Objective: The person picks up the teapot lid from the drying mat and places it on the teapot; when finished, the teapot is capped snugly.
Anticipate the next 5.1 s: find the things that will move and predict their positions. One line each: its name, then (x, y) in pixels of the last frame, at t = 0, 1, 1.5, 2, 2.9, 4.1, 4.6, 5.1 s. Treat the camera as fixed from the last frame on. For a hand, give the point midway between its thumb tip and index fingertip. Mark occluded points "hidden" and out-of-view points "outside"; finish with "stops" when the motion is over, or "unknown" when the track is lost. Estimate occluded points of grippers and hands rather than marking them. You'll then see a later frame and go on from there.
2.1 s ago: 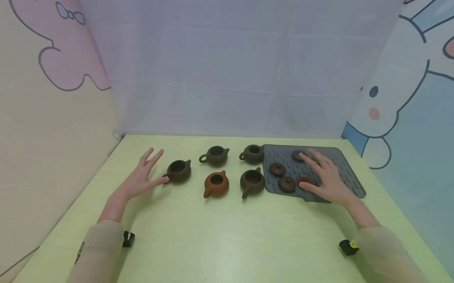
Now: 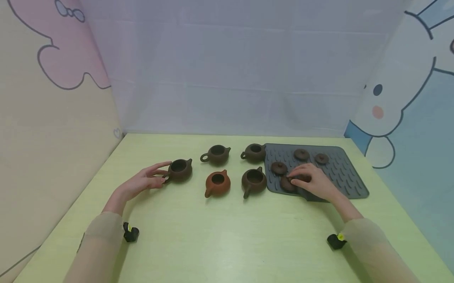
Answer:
dark brown teapot lid: (289, 183) (269, 162) (240, 160) (213, 160) (182, 157) (180, 165) stops
right hand: (288, 180) (268, 158) (241, 154) (214, 155) (182, 153) (176, 161) stops

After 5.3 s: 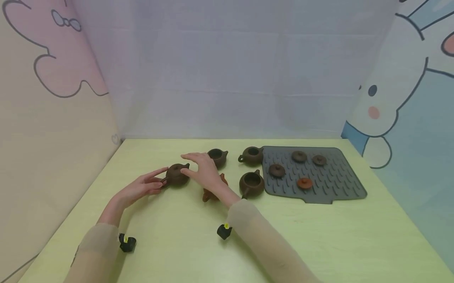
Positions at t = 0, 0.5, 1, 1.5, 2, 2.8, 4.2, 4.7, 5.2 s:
red clay teapot lid: (305, 183) (305, 183) (305, 183) (305, 183) (305, 183) (305, 183) (304, 183) (300, 173) (280, 168)
left hand: (163, 177) (161, 177) (160, 164) (180, 167) (196, 177) (205, 188) stops
right hand: (179, 163) (195, 162) (223, 160) (246, 161) (268, 161) (297, 168) (302, 179) (298, 169) (279, 164)

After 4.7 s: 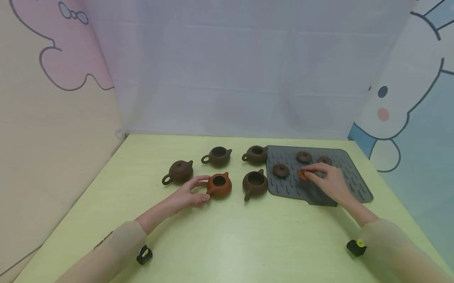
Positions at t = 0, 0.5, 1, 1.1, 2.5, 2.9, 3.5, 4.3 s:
red clay teapot lid: (305, 175) (284, 169) (257, 169) (250, 170) (220, 180) stops
right hand: (302, 171) (283, 165) (255, 166) (249, 167) (219, 176) (218, 178) (217, 177) (223, 176)

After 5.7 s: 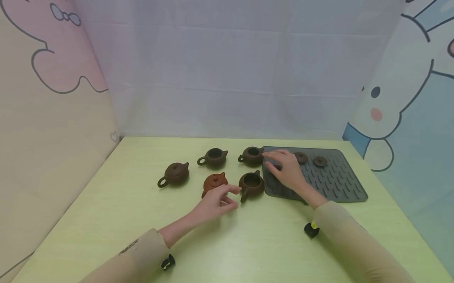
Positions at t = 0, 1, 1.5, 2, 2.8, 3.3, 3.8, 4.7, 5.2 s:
dark brown teapot lid: (277, 171) (277, 171) (276, 171) (276, 171) (269, 165) (260, 167) (252, 174) (251, 180) (251, 180)
right hand: (264, 159) (274, 165) (275, 167) (275, 167) (268, 162) (259, 165) (252, 172) (249, 177) (249, 178)

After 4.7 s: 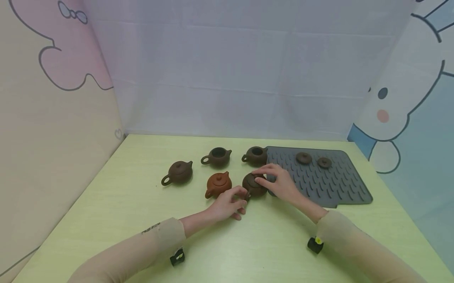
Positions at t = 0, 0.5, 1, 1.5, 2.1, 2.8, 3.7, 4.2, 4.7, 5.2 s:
left hand: (247, 200) (247, 199) (244, 199) (227, 170) (209, 152) (206, 157) (208, 157) (211, 155) stops
right hand: (253, 177) (253, 178) (253, 178) (253, 178) (253, 178) (253, 178) (253, 178) (253, 178) (253, 177) (263, 169)

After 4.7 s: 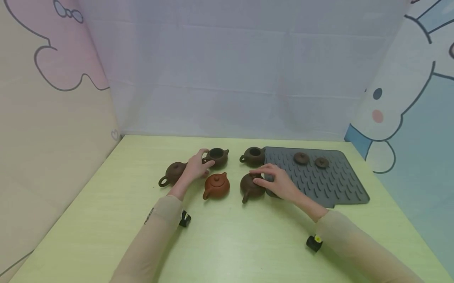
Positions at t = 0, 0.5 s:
right hand: (251, 177) (261, 169)

